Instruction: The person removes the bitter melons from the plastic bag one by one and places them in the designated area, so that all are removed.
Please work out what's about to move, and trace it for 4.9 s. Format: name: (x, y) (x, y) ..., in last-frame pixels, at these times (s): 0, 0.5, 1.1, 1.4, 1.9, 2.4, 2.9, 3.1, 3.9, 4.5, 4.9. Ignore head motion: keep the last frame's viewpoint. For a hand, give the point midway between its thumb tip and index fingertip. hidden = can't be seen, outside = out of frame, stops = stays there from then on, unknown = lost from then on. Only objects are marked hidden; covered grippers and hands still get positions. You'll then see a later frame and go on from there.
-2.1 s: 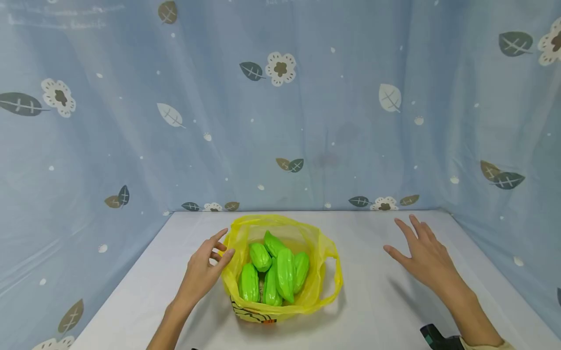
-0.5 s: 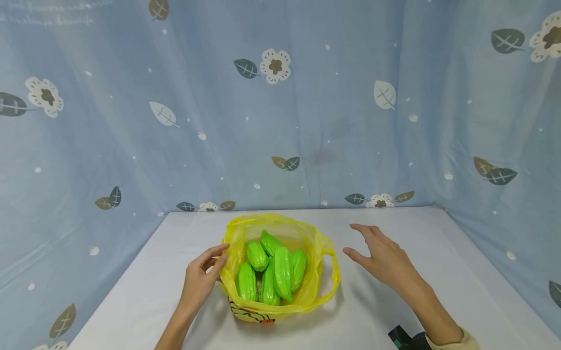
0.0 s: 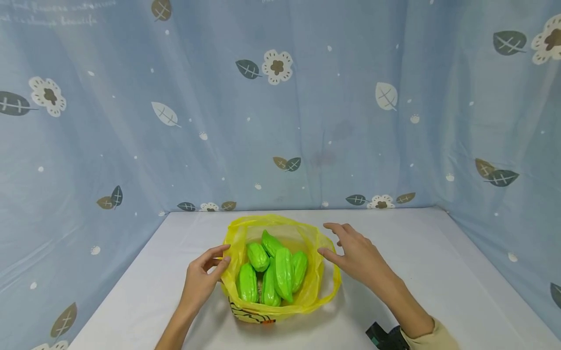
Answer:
green bitter melon: (284, 273) (284, 273) (284, 273) (284, 273) (284, 273) (283, 275) (285, 276) (285, 274) (290, 269) (296, 264) (300, 258)
left hand: (226, 255) (228, 256) (227, 255) (228, 255) (227, 255) (228, 256) (228, 249) (232, 245) (223, 246) (227, 250) (227, 250)
right hand: (321, 240) (301, 242) (287, 249) (284, 253) (277, 258) (273, 261) (275, 262) (276, 262) (282, 255) (288, 250) (294, 247)

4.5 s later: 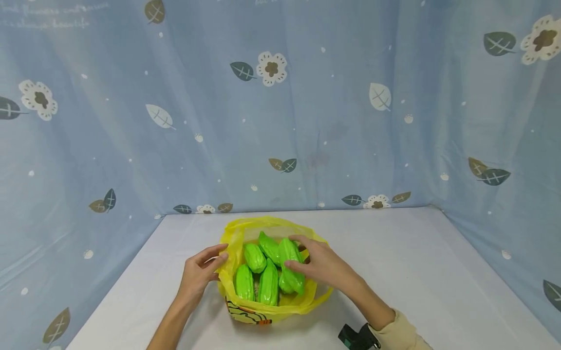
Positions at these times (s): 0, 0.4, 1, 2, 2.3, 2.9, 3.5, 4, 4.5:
green bitter melon: (292, 265) (296, 260) (312, 243) (334, 230) (337, 229) stops
right hand: (284, 252) (290, 248) (309, 233) (332, 220) (336, 219) stops

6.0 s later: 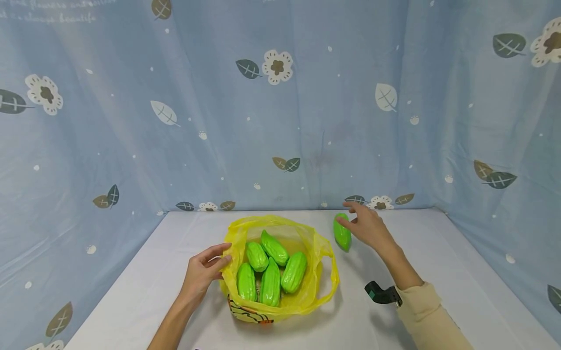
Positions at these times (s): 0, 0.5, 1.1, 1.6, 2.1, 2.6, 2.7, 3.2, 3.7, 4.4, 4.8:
right hand: (339, 213) (328, 216) (305, 228) (290, 242) (287, 253) (287, 257) (287, 257) (288, 258) (287, 261) stops

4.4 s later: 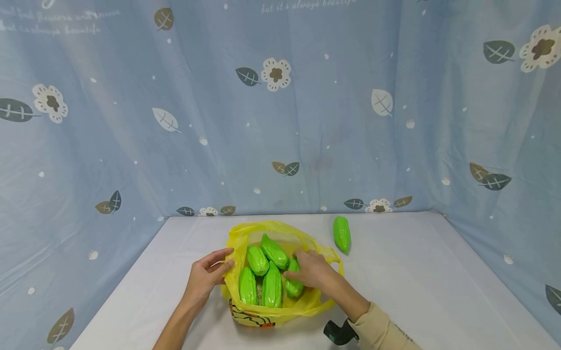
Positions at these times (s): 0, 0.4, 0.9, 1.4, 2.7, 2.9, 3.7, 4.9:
green bitter melon: (295, 277) (294, 276) (293, 271) (300, 260) (350, 227) (352, 225) (361, 225) (360, 234)
right hand: (286, 269) (287, 267) (285, 263) (292, 250) (347, 218) (350, 217) (360, 217) (357, 228)

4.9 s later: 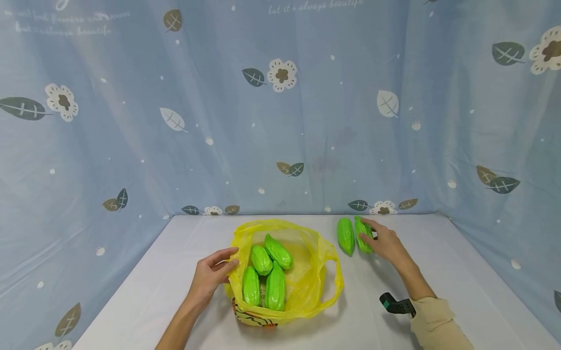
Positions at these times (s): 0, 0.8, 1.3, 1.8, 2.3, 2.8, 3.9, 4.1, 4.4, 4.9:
right hand: (361, 229) (360, 231) (361, 231) (362, 231) (361, 224) (354, 219) (320, 227) (312, 231) (300, 236) (285, 242)

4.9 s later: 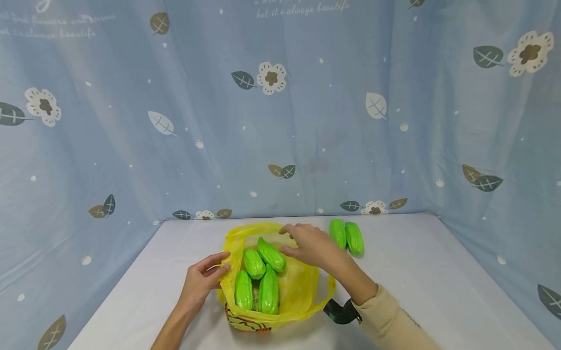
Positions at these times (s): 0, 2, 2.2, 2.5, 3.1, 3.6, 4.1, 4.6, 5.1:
green bitter melon: (272, 256) (270, 255) (270, 255) (270, 255) (270, 254) (270, 253) (270, 253) (280, 249) (294, 242)
right hand: (277, 245) (261, 255) (262, 256) (262, 256) (262, 254) (263, 254) (264, 255) (273, 252) (288, 244)

